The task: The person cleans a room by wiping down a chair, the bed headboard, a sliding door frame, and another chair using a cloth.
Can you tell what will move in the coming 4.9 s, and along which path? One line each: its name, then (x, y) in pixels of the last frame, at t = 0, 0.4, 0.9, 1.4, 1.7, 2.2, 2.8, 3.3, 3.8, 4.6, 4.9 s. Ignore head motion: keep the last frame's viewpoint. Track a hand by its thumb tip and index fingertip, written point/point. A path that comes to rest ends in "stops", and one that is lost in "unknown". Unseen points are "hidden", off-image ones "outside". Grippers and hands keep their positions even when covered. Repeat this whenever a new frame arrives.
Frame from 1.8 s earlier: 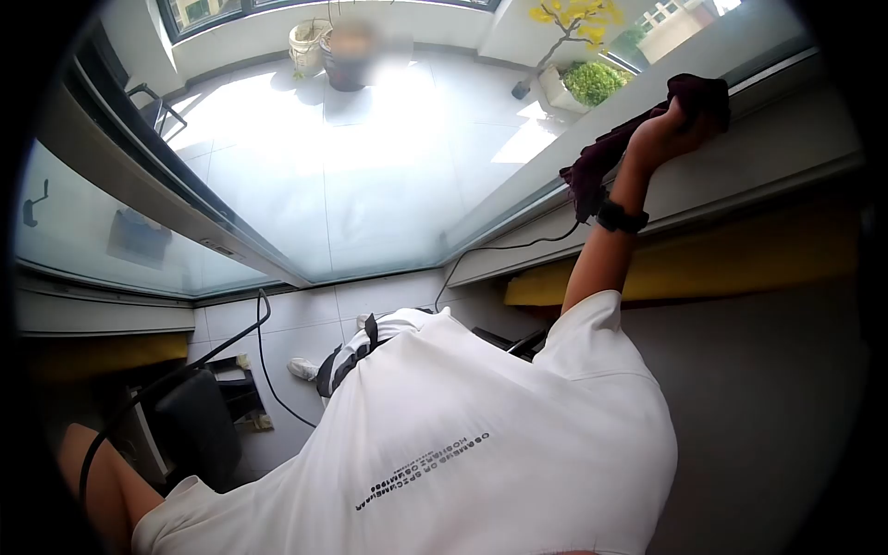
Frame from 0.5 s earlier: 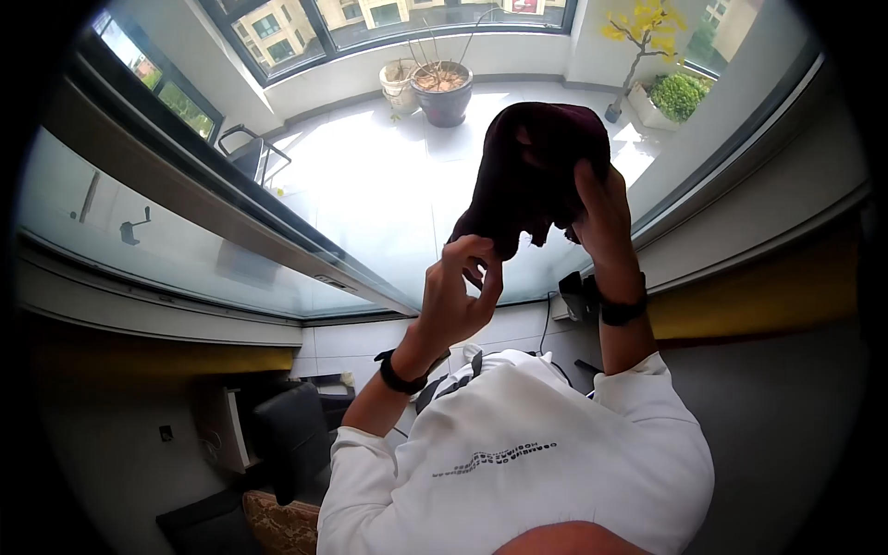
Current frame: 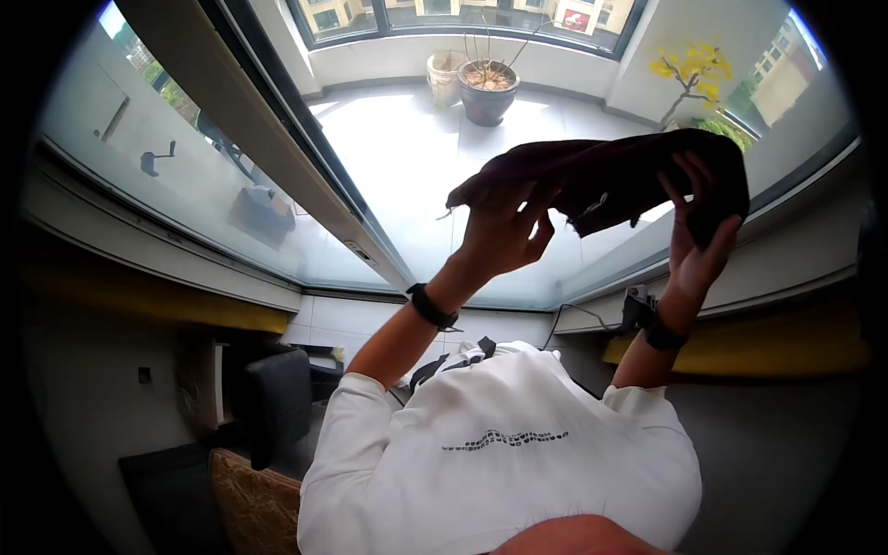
dark purple cloth: (610, 173) (558, 211) (425, 174) (339, 215) (303, 183) (327, 215) (206, 140) (170, 173) (241, 171) (176, 226) (191, 229)
left hand: (543, 216)/(564, 181) (485, 235)/(522, 211) (385, 238)/(375, 182) (338, 251)/(325, 218) (321, 200)/(294, 168) (334, 233)/(321, 206) (222, 158)/(210, 142) (198, 177)/(192, 163) (256, 181)/(248, 161) (170, 213)/(168, 210) (194, 213)/(191, 212)
right hand: (738, 222)/(708, 159) (655, 203)/(645, 186) (482, 118)/(483, 107) (337, 226)/(331, 204) (307, 203)/(309, 169) (320, 218)/(324, 194) (247, 244)/(248, 215) (268, 165)/(260, 134) (270, 156)/(288, 124) (262, 154)/(272, 126) (268, 152)/(280, 125)

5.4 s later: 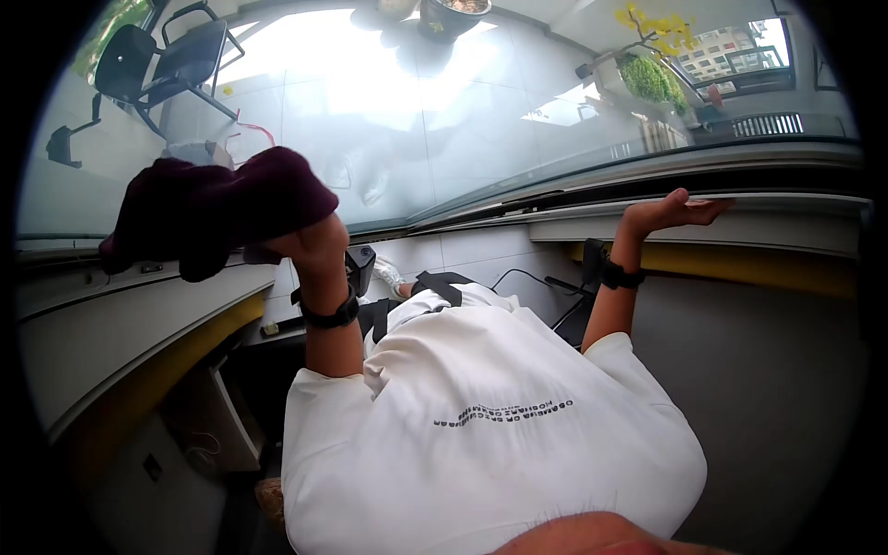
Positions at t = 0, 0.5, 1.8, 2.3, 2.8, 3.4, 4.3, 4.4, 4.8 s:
dark purple cloth: (215, 208) (502, 184) (431, 201) (418, 183) (373, 183) (72, 257) (493, 218) (528, 222) (254, 157)
left hand: (317, 174)/(292, 158) (526, 209)/(534, 188) (407, 248)/(412, 230) (446, 252)/(430, 218) (372, 261)/(341, 191) (77, 285)/(65, 231) (411, 196)/(473, 189) (472, 211)/(517, 187) (306, 153)/(209, 122)
right hand: (684, 191)/(731, 199) (670, 183)/(725, 198) (421, 233)/(416, 226) (444, 205)/(413, 197) (435, 292)/(418, 225) (720, 196)/(768, 198) (676, 186)/(707, 201) (669, 191)/(694, 198) (652, 203)/(656, 199)

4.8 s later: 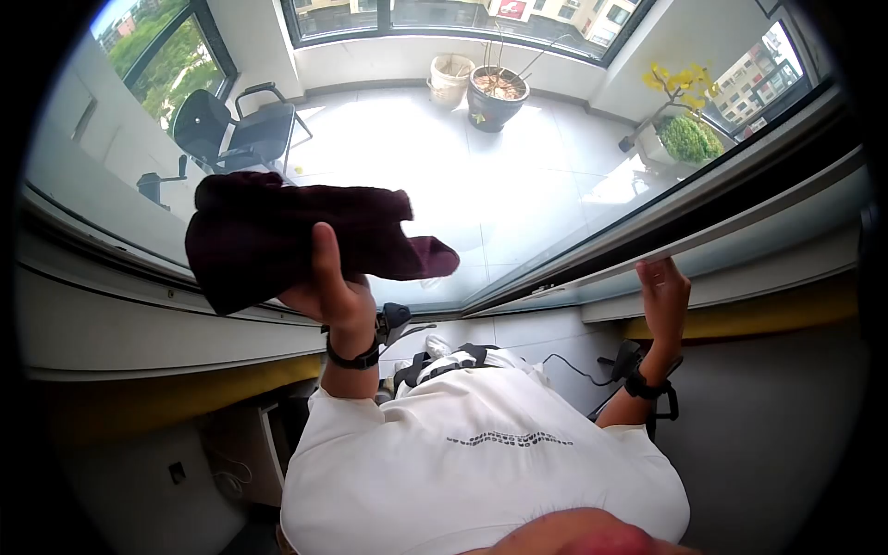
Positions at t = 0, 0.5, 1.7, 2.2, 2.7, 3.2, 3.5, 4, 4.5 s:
dark purple cloth: (298, 236) (306, 256) (596, 272) (638, 271) (591, 289) (690, 246) (753, 231) (810, 229) (804, 188)
left hand: (325, 236)/(275, 215) (332, 246)/(309, 216) (576, 290)/(580, 273) (624, 304)/(627, 287) (592, 311)/(598, 295) (657, 285)/(668, 262) (683, 269)/(698, 258) (690, 234)/(723, 207) (677, 232)/(704, 209)
right hand: (637, 260)/(647, 257) (638, 261)/(645, 266) (602, 280)/(635, 266) (642, 274)/(670, 271) (606, 288)/(605, 283) (664, 278)/(724, 249) (720, 232)/(768, 220) (819, 222)/(830, 219) (777, 193)/(819, 181)

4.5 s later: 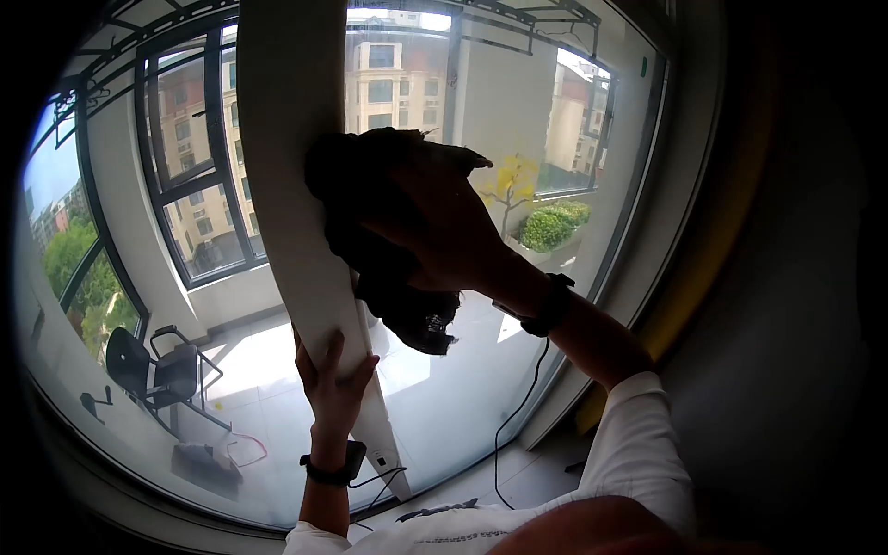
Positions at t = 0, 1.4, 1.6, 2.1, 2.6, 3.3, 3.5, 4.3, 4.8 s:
dark purple cloth: (388, 222) outside (501, 6) (473, 398) (550, 487) (589, 487) (605, 463) (599, 483) (607, 463)
left hand: (371, 360)/(337, 333) (368, 392)/(359, 361) (368, 410)/(358, 377) (376, 435)/(367, 407) (554, 487)/(554, 455) (587, 471)/(586, 473) (608, 447)/(610, 444) (604, 475)/(602, 472) (615, 449)/(614, 448)
right hand: (386, 256)/(358, 204) outside outside (474, 391)/(485, 375) (553, 473)/(565, 463) (606, 511)/(608, 515) (604, 494)/(617, 492) (594, 499)/(604, 506) (613, 478)/(611, 483)

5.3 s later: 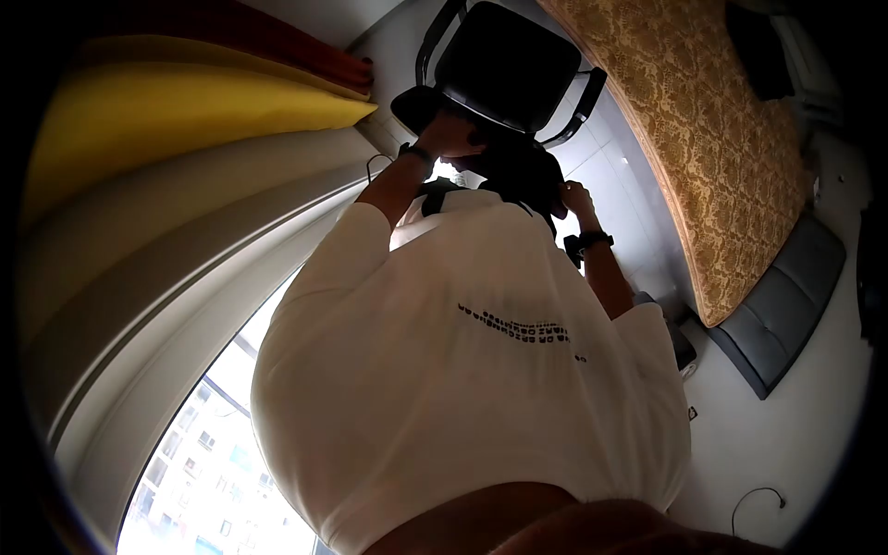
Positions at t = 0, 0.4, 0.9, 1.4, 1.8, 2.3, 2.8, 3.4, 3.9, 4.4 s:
dark purple cloth: (511, 164) (463, 145) (479, 151) (414, 124) (424, 130) (407, 118) (441, 126) (459, 149) (445, 139) (508, 177)
left hand: (484, 150)/(470, 136) (451, 127)/(437, 123) (447, 168)/(440, 156) (391, 122)/(387, 117) (407, 136)/(407, 140) (400, 120)/(395, 122) (424, 152)/(424, 125) (428, 153)/(434, 142) (413, 146)/(424, 134) (491, 180)/(496, 178)
right hand: (555, 186)/(560, 186) (468, 173)/(471, 142) (510, 184)/(500, 166) (425, 145)/(419, 133) (432, 145)/(425, 133) (422, 156)/(409, 126) (485, 171)/(479, 148) (491, 178)/(480, 165) (464, 162)/(459, 154) (519, 192)/(515, 179)

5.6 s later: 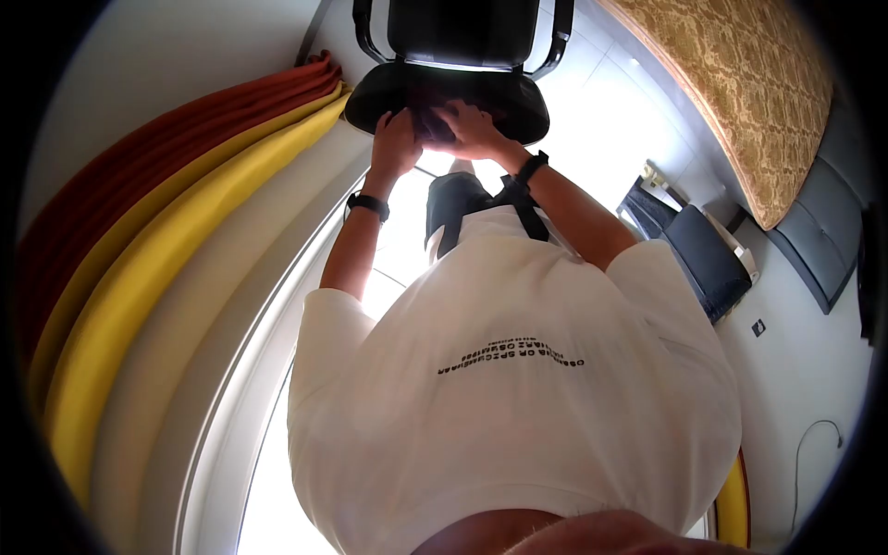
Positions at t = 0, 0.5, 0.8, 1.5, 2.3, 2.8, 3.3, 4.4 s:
dark purple cloth: (434, 125) (481, 103) (529, 97) (497, 134) (686, 252) (726, 322) (721, 332) (728, 317)
left hand: (423, 132)/(418, 121) (430, 121)/(422, 117) (427, 120)/(420, 121) (427, 120)/(422, 119) (657, 260)/(696, 236) (726, 314)/(738, 316) (717, 336)/(728, 332) (724, 313)/(727, 329)
right hand: (429, 147)/(429, 112) (486, 108)/(472, 92) (529, 98)/(523, 85) (494, 159)/(485, 135) (681, 257)/(690, 248) (715, 346)/(716, 347) (712, 331)/(705, 331) (714, 331)/(703, 330)

